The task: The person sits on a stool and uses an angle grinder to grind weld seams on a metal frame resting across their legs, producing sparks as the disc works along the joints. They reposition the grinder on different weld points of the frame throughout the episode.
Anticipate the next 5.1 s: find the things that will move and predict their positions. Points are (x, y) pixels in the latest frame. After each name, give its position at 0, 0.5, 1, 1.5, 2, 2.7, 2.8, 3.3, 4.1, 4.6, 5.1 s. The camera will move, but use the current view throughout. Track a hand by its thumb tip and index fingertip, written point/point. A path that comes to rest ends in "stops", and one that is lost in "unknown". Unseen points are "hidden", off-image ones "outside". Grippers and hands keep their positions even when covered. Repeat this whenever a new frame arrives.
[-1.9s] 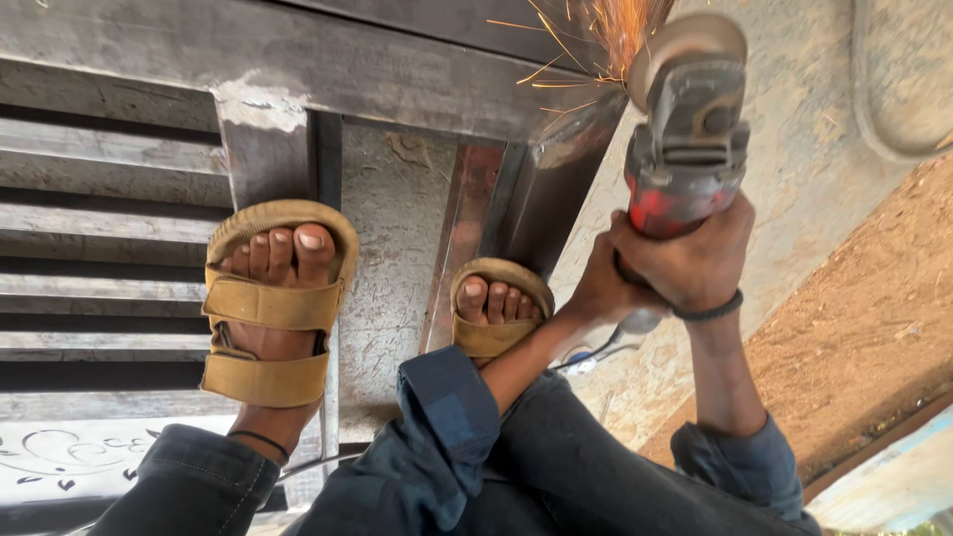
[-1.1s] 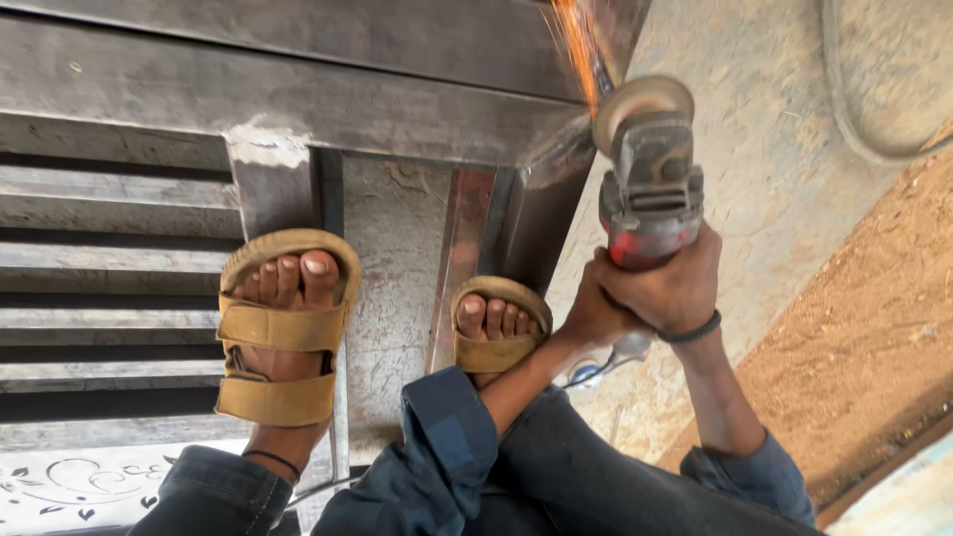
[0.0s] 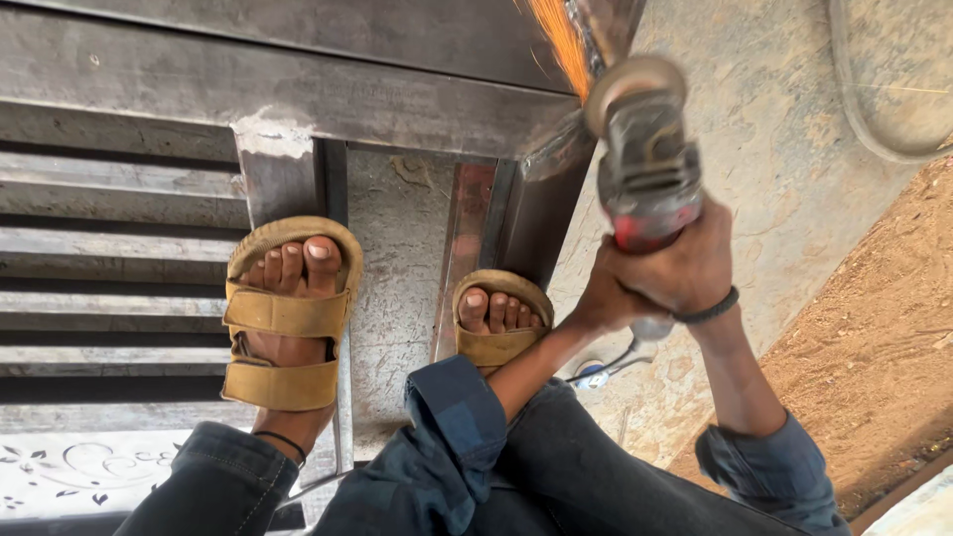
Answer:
red and grey angle grinder: (652, 197) (653, 193) (639, 200) (630, 215) (655, 186) (644, 179) (614, 198) (661, 190) (650, 207) (648, 190) (634, 215)
left hand: (676, 311)/(663, 238) (670, 313)/(650, 238) (670, 314)/(655, 248) (675, 321)/(659, 248) (673, 320)/(667, 269) (676, 311)/(670, 258) (672, 309)/(664, 241) (682, 322)/(674, 246) (693, 328)/(688, 265) (685, 319)/(676, 250) (694, 320)/(687, 246)
right hand: (606, 237)/(641, 186) (601, 236)/(638, 188) (597, 243)/(627, 194) (594, 257)/(614, 203) (592, 245)/(618, 197) (593, 248)/(608, 200) (590, 253)/(610, 203) (602, 248)/(635, 203) (599, 259)/(624, 217) (594, 248)/(617, 209) (591, 254)/(620, 208)

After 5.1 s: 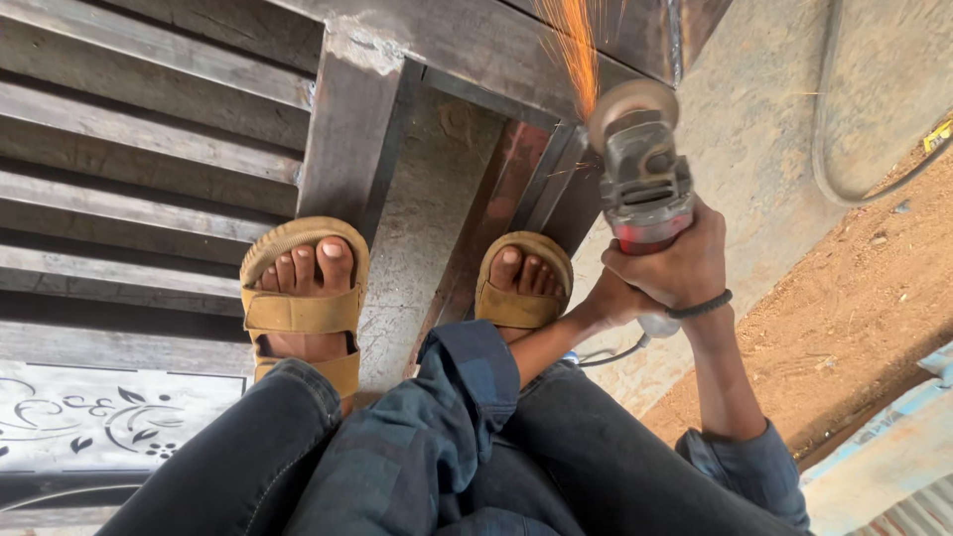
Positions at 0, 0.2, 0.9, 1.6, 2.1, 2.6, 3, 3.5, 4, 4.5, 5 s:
red and grey angle grinder: (648, 207) (682, 181) (670, 189) (660, 194) (691, 175) (663, 199) (686, 190) (675, 199) (700, 177) (664, 201) (704, 178)
left hand: (678, 309)/(680, 244) (675, 303)/(669, 235) (684, 310)/(684, 241) (689, 315)/(706, 263) (693, 314)/(709, 265) (694, 318)/(710, 253) (694, 317)/(707, 263) (691, 318)/(705, 259) (691, 312)/(703, 253) (691, 318)/(705, 258) (690, 314)/(699, 249)
right hand: (616, 234)/(647, 196) (623, 227)/(652, 194) (620, 232)/(655, 194) (631, 237)/(665, 193) (636, 230)/(667, 190) (634, 238)/(669, 196) (639, 235)/(671, 203) (635, 234)/(672, 202) (640, 231)/(670, 200) (633, 236)/(669, 196) (640, 229)/(676, 198)

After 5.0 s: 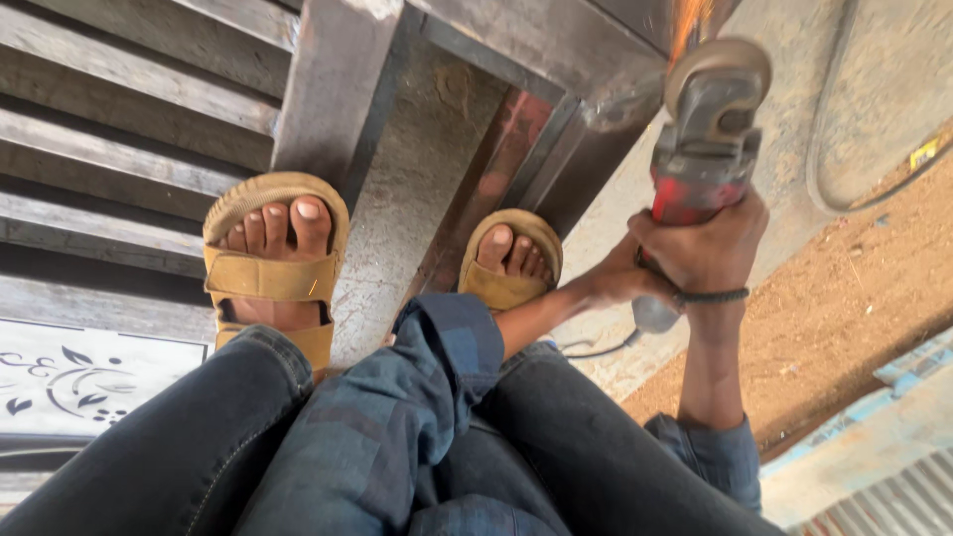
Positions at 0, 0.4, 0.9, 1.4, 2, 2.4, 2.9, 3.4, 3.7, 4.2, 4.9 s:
red and grey angle grinder: (703, 171) (683, 178) (664, 185) (656, 190) (679, 182) (651, 198) (682, 177) (643, 190) (651, 191) (664, 163) (659, 169)
left hand: (675, 310)/(689, 245) (674, 308)/(690, 264) (661, 311)/(679, 246) (663, 305)/(681, 248) (664, 305)/(681, 245) (661, 314)/(679, 251) (658, 306)/(671, 239) (661, 307)/(679, 235) (658, 304)/(672, 239) (653, 293)/(670, 229) (654, 297)/(670, 233)
right hand: (635, 218)/(674, 189) (626, 221)/(671, 180) (621, 223)/(665, 180) (616, 223)/(668, 171) (621, 219)/(672, 170) (616, 225)/(657, 185) (622, 219)/(662, 181) (613, 221)/(648, 185) (617, 221)/(651, 187) (616, 210)/(657, 171) (619, 211)/(651, 182)

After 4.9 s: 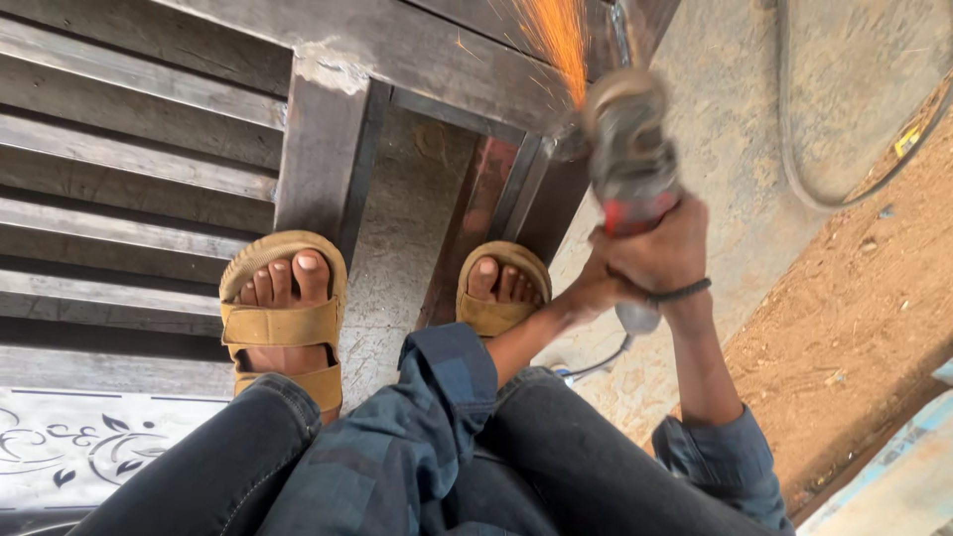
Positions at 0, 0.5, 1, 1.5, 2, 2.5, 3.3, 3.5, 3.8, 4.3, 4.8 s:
red and grey angle grinder: (634, 188) (638, 195) (640, 189) (641, 198) (637, 194) (654, 178) (640, 196) (643, 203) (645, 193) (648, 179) (638, 200)
left hand: (654, 310)/(660, 247) (658, 311)/(662, 246) (659, 307)/(664, 246) (664, 310)/(667, 249) (662, 309)/(665, 247) (655, 295)/(657, 250) (652, 291)/(670, 226) (653, 293)/(672, 236) (651, 311)/(674, 247) (659, 294)/(675, 238) (670, 305)/(679, 242)
right hand: (599, 231)/(626, 200) (600, 234)/(629, 198) (603, 231)/(631, 199) (599, 235)/(628, 201) (600, 236)/(623, 204) (607, 216)/(638, 184) (604, 235)/(648, 205) (608, 238)/(650, 205) (610, 236)/(652, 203) (612, 225)/(645, 184) (607, 235)/(637, 187)

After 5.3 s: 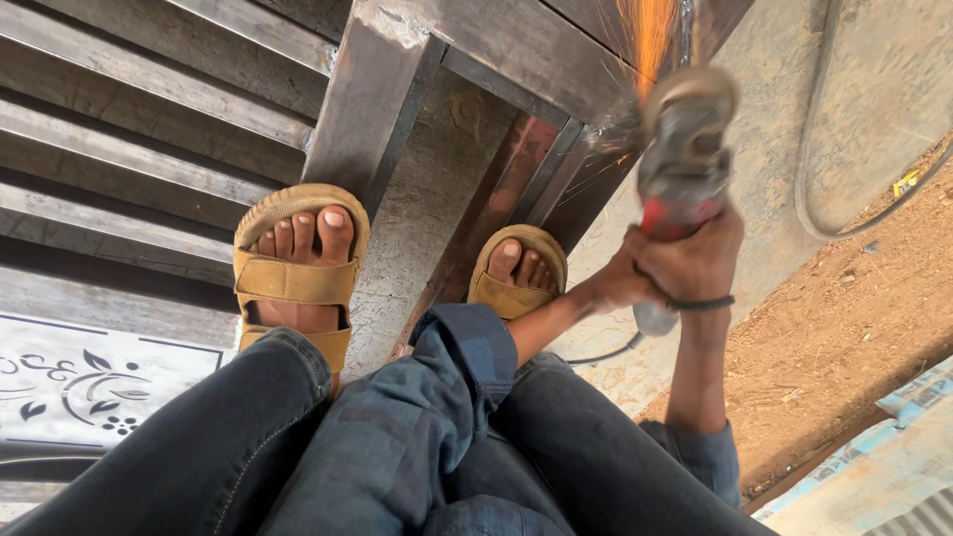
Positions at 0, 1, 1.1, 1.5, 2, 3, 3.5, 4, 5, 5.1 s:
red and grey angle grinder: (682, 191) (664, 202) (670, 193) (696, 183) (671, 203) (696, 190) (680, 203) (672, 199) (678, 190) (689, 180)
left hand: (672, 309)/(684, 250) (673, 312)/(685, 264) (667, 310)/(679, 252) (671, 305)/(679, 250) (675, 313)/(687, 261) (677, 317)/(690, 258) (679, 319)/(691, 271) (676, 315)/(688, 252) (677, 310)/(685, 243) (677, 310)/(683, 242)
right hand: (634, 229)/(665, 197) (625, 230)/(662, 201) (625, 227)/(657, 203) (634, 222)/(696, 205) (630, 235)/(664, 210) (638, 233)/(671, 212) (632, 238)/(659, 209) (628, 230)/(662, 199) stops

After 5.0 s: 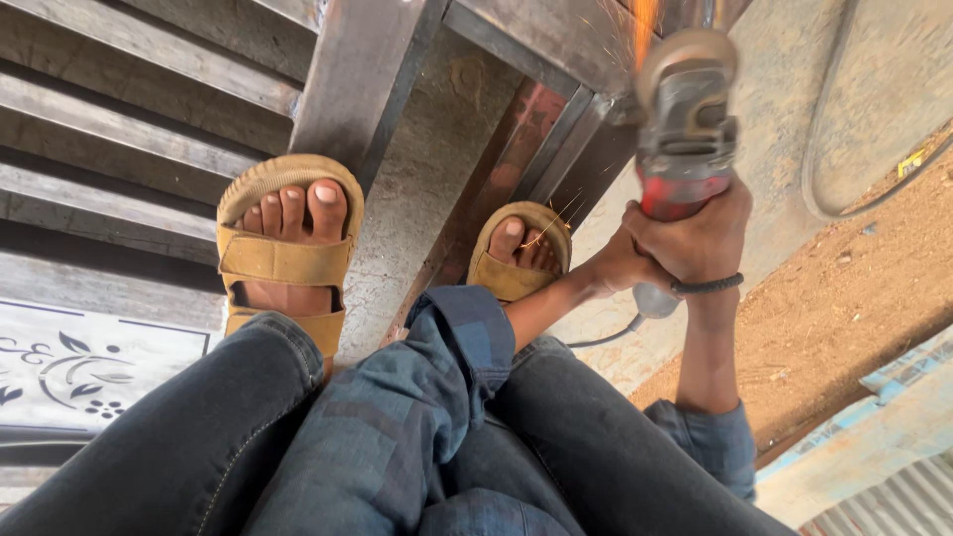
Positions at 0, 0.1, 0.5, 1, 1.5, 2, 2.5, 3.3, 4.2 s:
red and grey angle grinder: (685, 168) (697, 158) (668, 183) (694, 166) (664, 180) (681, 178) (702, 168) (671, 183) (671, 180)
left hand: (677, 292)/(688, 224) (677, 292)/(686, 222) (676, 294)/(680, 223) (671, 293)/(686, 230) (671, 300)/(691, 237) (682, 316)/(702, 291) (689, 319)/(710, 296) (681, 313)/(701, 287) (677, 310)/(702, 277)
right hand: (632, 205)/(670, 176) (636, 202)/(675, 173) (627, 213)/(661, 175) (634, 203)/(669, 171) (623, 218)/(655, 182) (639, 220)/(676, 182) (648, 218)/(673, 184) (637, 218)/(674, 181) (637, 215)/(675, 175)

